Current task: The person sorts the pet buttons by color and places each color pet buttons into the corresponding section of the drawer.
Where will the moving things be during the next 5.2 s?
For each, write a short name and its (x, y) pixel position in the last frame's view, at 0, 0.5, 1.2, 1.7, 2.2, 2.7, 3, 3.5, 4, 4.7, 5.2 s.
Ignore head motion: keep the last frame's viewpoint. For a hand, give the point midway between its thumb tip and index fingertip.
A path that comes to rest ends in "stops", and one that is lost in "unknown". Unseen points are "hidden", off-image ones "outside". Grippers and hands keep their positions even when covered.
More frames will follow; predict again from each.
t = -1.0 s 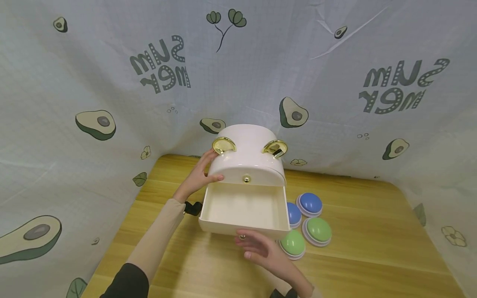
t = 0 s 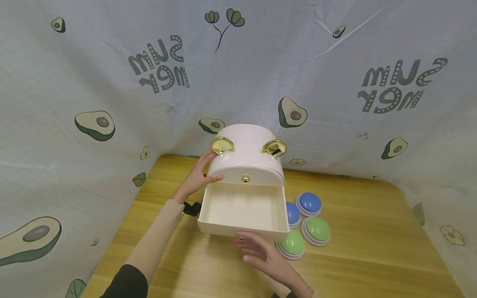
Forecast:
green pet button: (291, 244) (291, 244) (291, 244) (291, 244) (291, 244) (292, 243) (293, 243) (308, 234) (315, 210) (266, 202) (236, 201)
right hand: (249, 247) (249, 249) (320, 228) (315, 235) (307, 243) (303, 243) (303, 243) (322, 235) (331, 213) (280, 201) (248, 200)

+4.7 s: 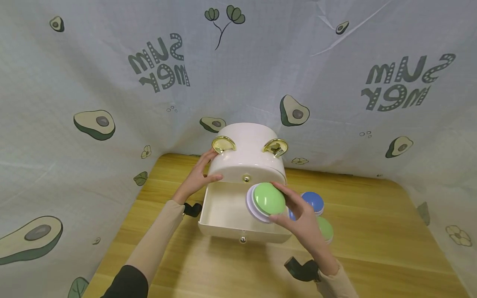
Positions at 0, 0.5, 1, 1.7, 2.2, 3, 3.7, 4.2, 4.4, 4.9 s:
green pet button: (267, 202) (237, 201) (226, 203) (223, 205) (223, 215) stops
right hand: (281, 201) (249, 200) (235, 201) (232, 204) (233, 202) (272, 196) (327, 200) (338, 210) (338, 216) (337, 225)

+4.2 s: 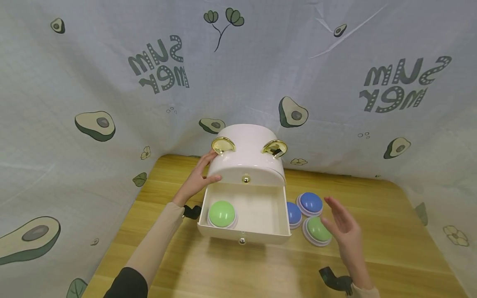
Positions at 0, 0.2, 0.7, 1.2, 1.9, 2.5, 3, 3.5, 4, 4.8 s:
green pet button: (317, 231) (317, 231) (317, 231) (319, 230) (323, 231) (330, 214) (331, 206) (317, 203) (298, 201) (268, 209)
right hand: (336, 210) (336, 216) (335, 225) (332, 228) (333, 228) (343, 213) (342, 206) (327, 201) (307, 199) (273, 207)

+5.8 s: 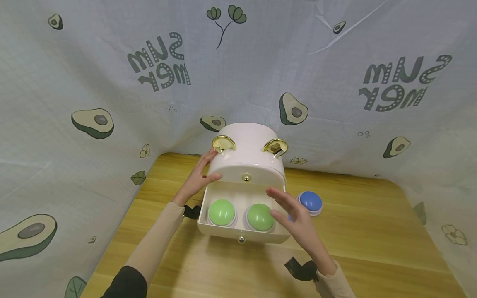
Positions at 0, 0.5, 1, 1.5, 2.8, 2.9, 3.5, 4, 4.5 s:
white rectangular drawer with gold knob: (243, 213) (243, 213) (243, 213) (243, 213) (244, 205) (244, 204) (245, 195) stops
right hand: (280, 202) (277, 216) (258, 251) (247, 260) (244, 232) (244, 227) (246, 206) (246, 199) (246, 198)

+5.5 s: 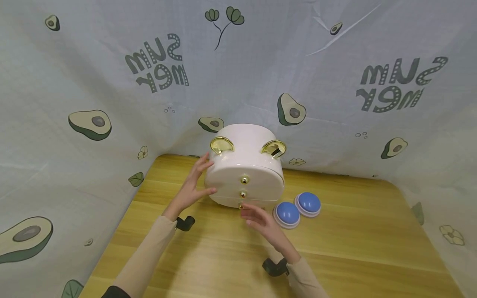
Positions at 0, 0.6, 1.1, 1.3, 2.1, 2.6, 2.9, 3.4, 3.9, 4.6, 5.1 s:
white curved drawer with gold knob: (241, 204) (241, 204) (243, 203) (242, 203) (243, 203) (242, 208) (242, 213) (242, 219) (242, 225) stops
left hand: (224, 176) (233, 174) stops
right hand: (253, 215) (250, 218) (247, 214) (247, 213) (247, 213) (246, 226) (247, 237) (248, 251) (246, 262) (247, 261) (284, 235)

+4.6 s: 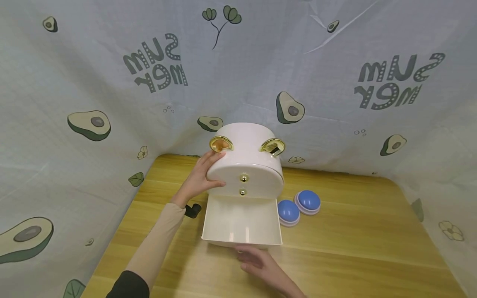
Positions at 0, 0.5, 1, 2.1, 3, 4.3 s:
blue pet button: (288, 212) (288, 212) (288, 212) (289, 212) (290, 214) (280, 207)
right hand: (247, 259) (283, 233) (307, 211) (298, 212) (301, 214) (292, 207)

